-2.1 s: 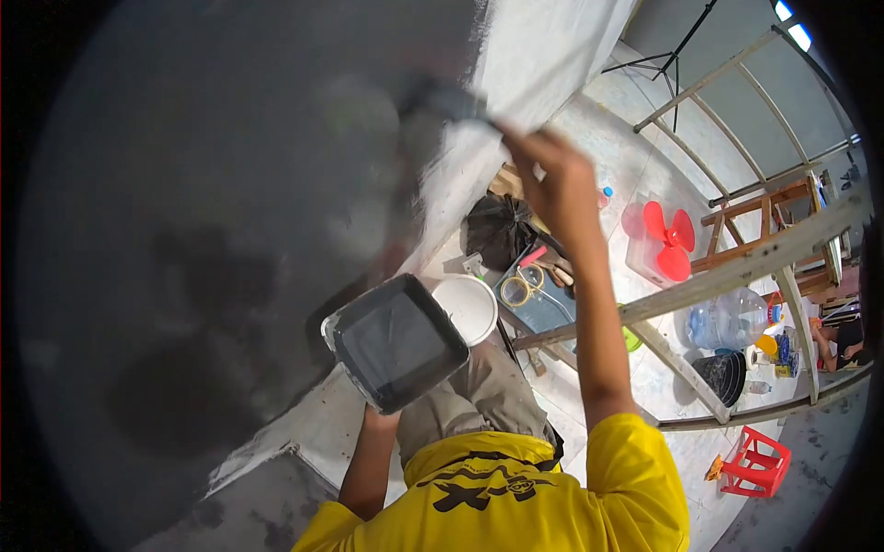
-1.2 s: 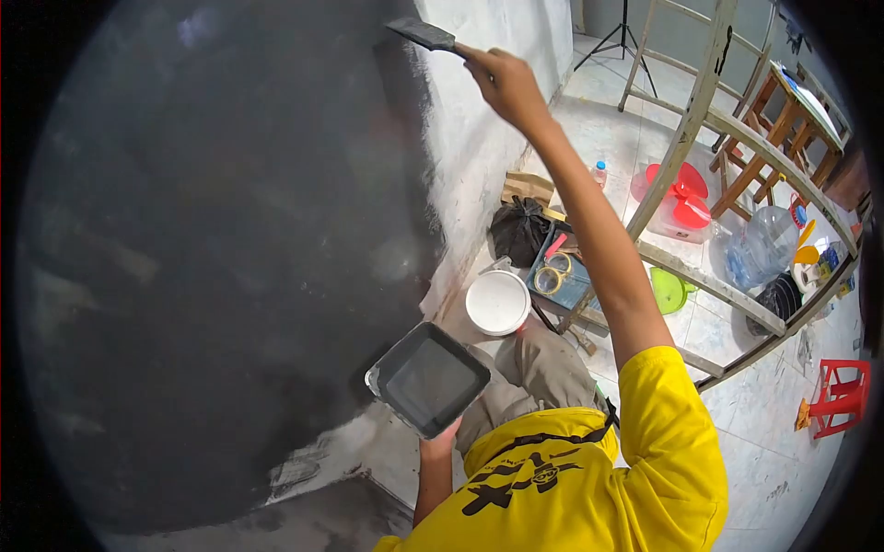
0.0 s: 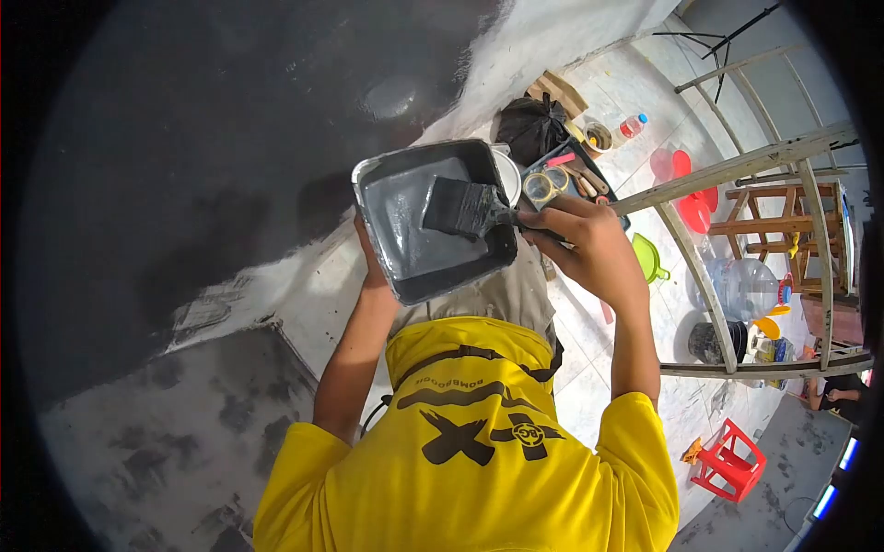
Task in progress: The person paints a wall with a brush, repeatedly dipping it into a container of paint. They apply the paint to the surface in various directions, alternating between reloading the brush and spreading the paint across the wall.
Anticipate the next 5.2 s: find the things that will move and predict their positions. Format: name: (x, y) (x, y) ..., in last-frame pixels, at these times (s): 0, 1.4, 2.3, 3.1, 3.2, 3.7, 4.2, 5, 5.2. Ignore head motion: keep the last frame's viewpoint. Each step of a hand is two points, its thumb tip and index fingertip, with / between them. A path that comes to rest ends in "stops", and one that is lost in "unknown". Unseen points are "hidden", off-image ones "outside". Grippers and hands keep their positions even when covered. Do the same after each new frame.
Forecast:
wide flat paintbrush: (489, 211) outside outside outside hidden (526, 57) outside (491, 212) (492, 217)
square gray paint container: (435, 221) (468, 117) (393, 187) (393, 192) (394, 194) (410, 196) (406, 200) (434, 221) (439, 232)
left hand: (358, 196)/(401, 171) (442, 120)/(470, 111) (371, 196)/(400, 184) (423, 220)/(415, 192) (426, 221)/(420, 194) (403, 204)/(425, 192) (402, 210)/(419, 196) (368, 210)/(403, 191) (372, 211)/(409, 193)
right hand: (533, 239)/(531, 223) outside outside outside unknown

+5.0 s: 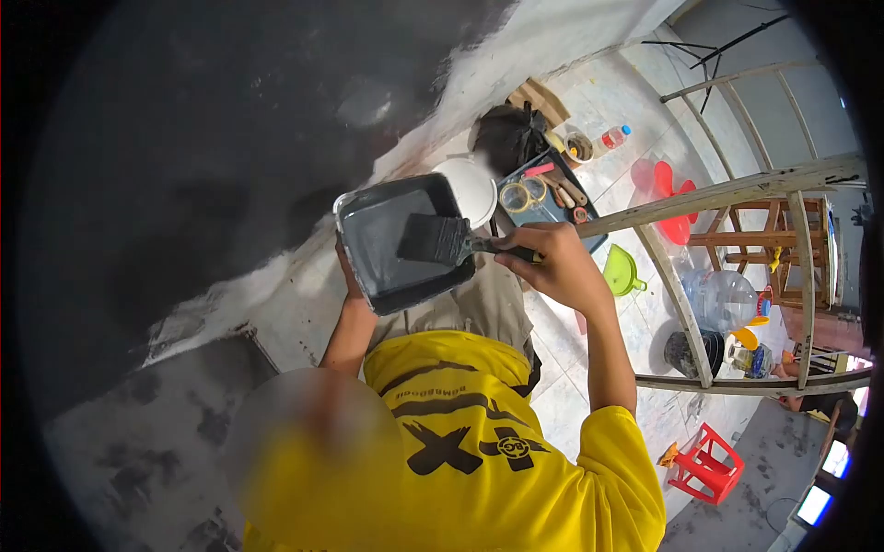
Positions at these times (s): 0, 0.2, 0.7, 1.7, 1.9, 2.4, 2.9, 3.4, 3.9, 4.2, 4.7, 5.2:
wide flat paintbrush: (461, 243) (462, 247) (466, 240) (488, 100) (514, 35) (469, 117) (453, 126) (460, 218) (447, 270) (454, 259) (525, 118) (512, 86)
square gray paint container: (405, 241) (410, 253) (404, 237) (386, 225) (383, 227) (372, 241) (360, 261) (359, 260) (396, 270) (387, 254) (438, 164) (423, 171)
left hand: (338, 230)/(373, 210) (341, 231)/(380, 212) (353, 224)/(384, 202) (364, 227)/(388, 208) (365, 230)/(389, 213) (351, 250)/(378, 234) (380, 279)/(379, 255) (322, 259)/(351, 239) (328, 254)/(371, 233) (343, 245)/(382, 227) (421, 161)/(450, 154) (423, 177)/(439, 168)
right hand: (503, 259)/(504, 245) (497, 265)/(494, 251) (512, 264)/(515, 254) (498, 119)/(504, 117) (524, 68)/(528, 68) (477, 129)/(484, 129) (462, 141)/(470, 144) (501, 251)/(510, 242) (489, 294)/(481, 277) (500, 286)/(503, 271) (542, 153)/(549, 145) (523, 106)/(529, 97)

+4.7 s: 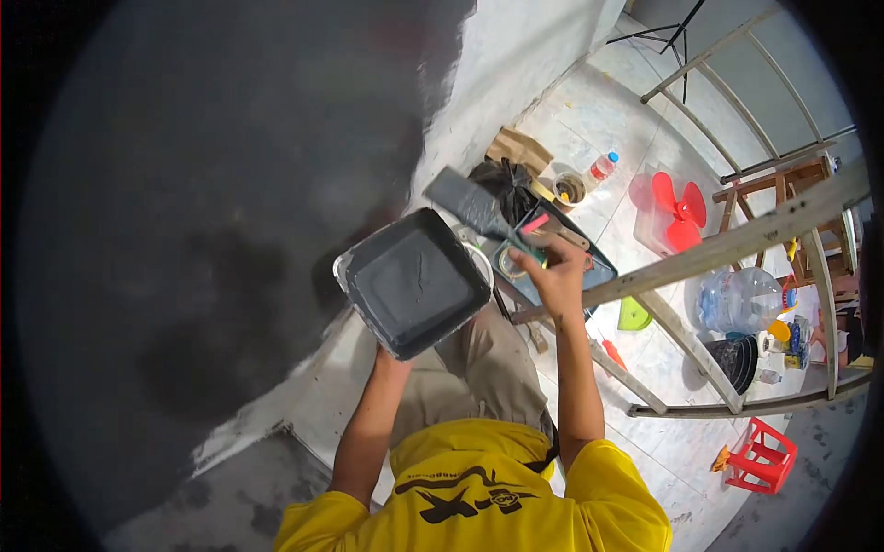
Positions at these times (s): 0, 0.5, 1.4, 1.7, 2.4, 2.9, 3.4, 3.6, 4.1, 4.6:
wide flat paintbrush: (488, 217) (476, 163) (479, 41) (457, 120) outside (451, 168) outside (510, 183) (466, 374) (490, 374)
square gray paint container: (413, 283) (403, 286) (376, 335) (374, 341) (372, 342) (379, 348) (388, 353) (392, 356) (404, 364) (433, 368)
left hand: (394, 288)/(424, 267) (403, 295)/(420, 276) (383, 390)/(383, 361) (391, 372)/(384, 344) (379, 363)/(382, 337) (367, 362)/(380, 335) unknown
right hand: (513, 255)/(521, 239) (492, 183)/(496, 170) (506, 72)/(515, 64) (478, 151)/(485, 147) (548, 33)/(555, 27) (471, 176)/(474, 167) (651, 16)/(653, 16) (559, 231)/(578, 206) (526, 386)/(525, 372) (549, 384)/(544, 369)

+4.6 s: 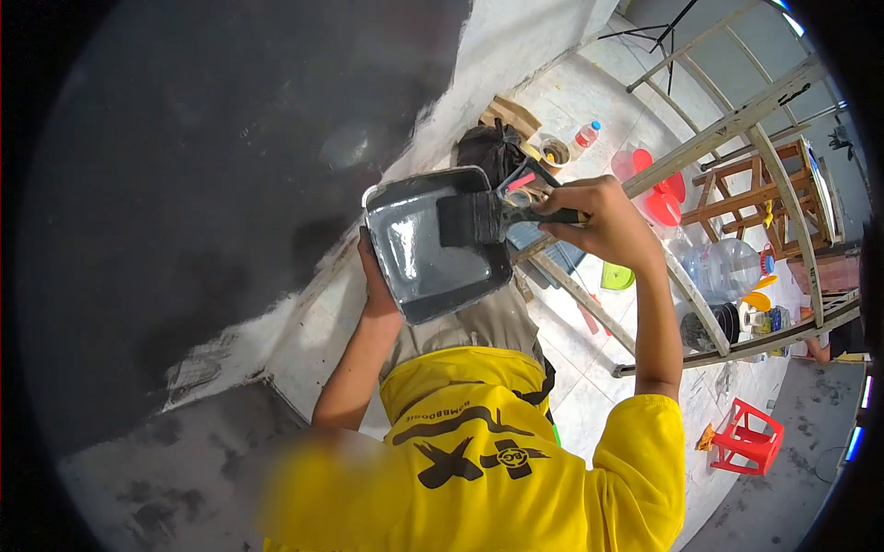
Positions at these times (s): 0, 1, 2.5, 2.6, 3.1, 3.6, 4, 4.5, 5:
wide flat paintbrush: (497, 217) (495, 159) (513, 5) (492, 44) outside (490, 162) (621, 312) (587, 243) (496, 220)
square gray paint container: (437, 244) (446, 183) (365, 256) (369, 254) (364, 261) (366, 267) (373, 267) (381, 280) (377, 253)
left hand: (360, 222)/(413, 201) (378, 160)/(425, 146) (354, 263)/(377, 249) (359, 261)/(384, 247) (351, 269)/(375, 255) (363, 275)/(382, 260) (365, 273)/(388, 262) (365, 285)/(385, 268) (353, 252)/(380, 232)
right hand: (551, 227)/(545, 209) (543, 179)/(543, 163) (522, 34)/(530, 33) (507, 65)/(514, 64) (529, 17)/(535, 12) (505, 182)/(516, 171) (612, 341)/(605, 329) (598, 268)/(576, 263) (530, 252)/(539, 245)

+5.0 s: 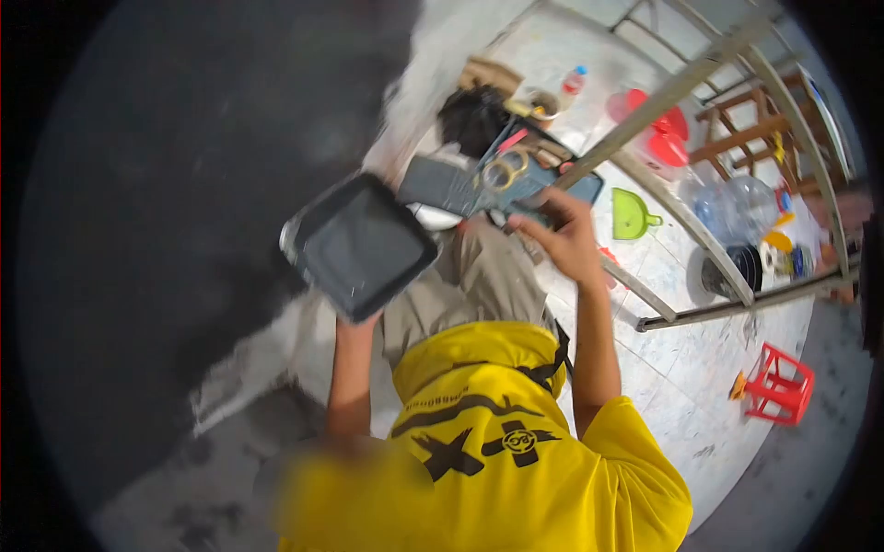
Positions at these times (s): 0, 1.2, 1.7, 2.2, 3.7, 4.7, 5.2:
wide flat paintbrush: (470, 192) (463, 228) (467, 200) (472, 167) (463, 68) (448, 74) outside
square gray paint container: (359, 246) (395, 248) (385, 231) (374, 240) (361, 249) (352, 255) (356, 254)
left hand: (333, 250)/(359, 224) (335, 244)/(375, 216) (351, 246)/(373, 220) (350, 245)/(374, 223) (324, 265)/(362, 228) (316, 271)/(353, 240) (339, 261)/(368, 242)
right hand: (513, 221)/(522, 212) (507, 240)/(508, 228) (507, 217)/(515, 221) (514, 189)/(524, 194) (474, 65)/(482, 64) (465, 71)/(473, 74) (481, 22)/(473, 29)

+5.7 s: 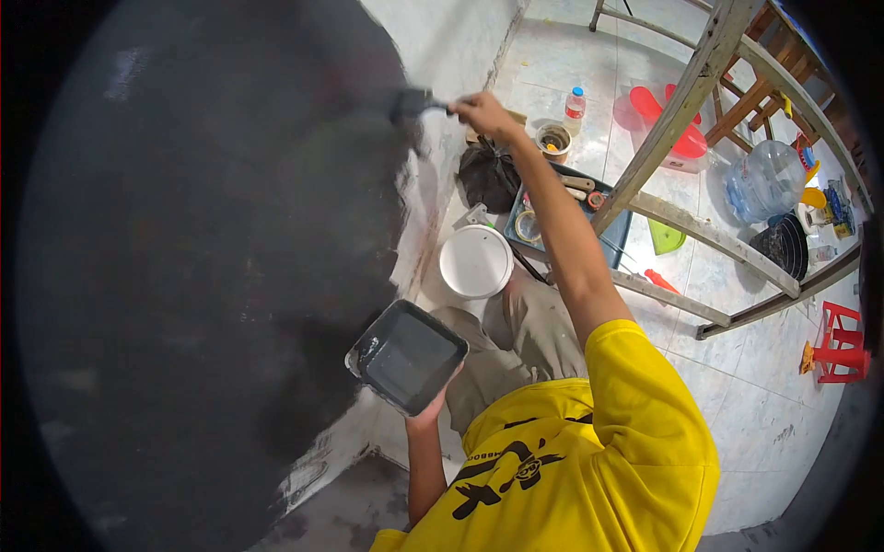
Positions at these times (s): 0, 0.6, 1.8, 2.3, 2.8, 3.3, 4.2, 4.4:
wide flat paintbrush: (421, 102) (435, 163) (427, 198) (435, 209) (446, 183) (483, 360) (459, 274) (436, 200)
square gray paint container: (407, 356) (399, 363) (405, 367) (408, 369) (414, 364) (453, 365) (441, 318) (425, 324)
left hand: (395, 366)/(417, 342) (387, 375)/(402, 352) (396, 375)/(410, 355) (397, 380)/(413, 358) (433, 383)/(424, 368) (399, 376)/(422, 346) (410, 338)/(422, 314) (402, 337)/(415, 314)
right hand: (450, 111)/(452, 119) (449, 167)/(457, 170) (442, 206)/(445, 211) (447, 214)/(455, 216) (481, 202)/(481, 214) (519, 358)/(521, 351) (499, 280)/(499, 287) (465, 214)/(461, 218)

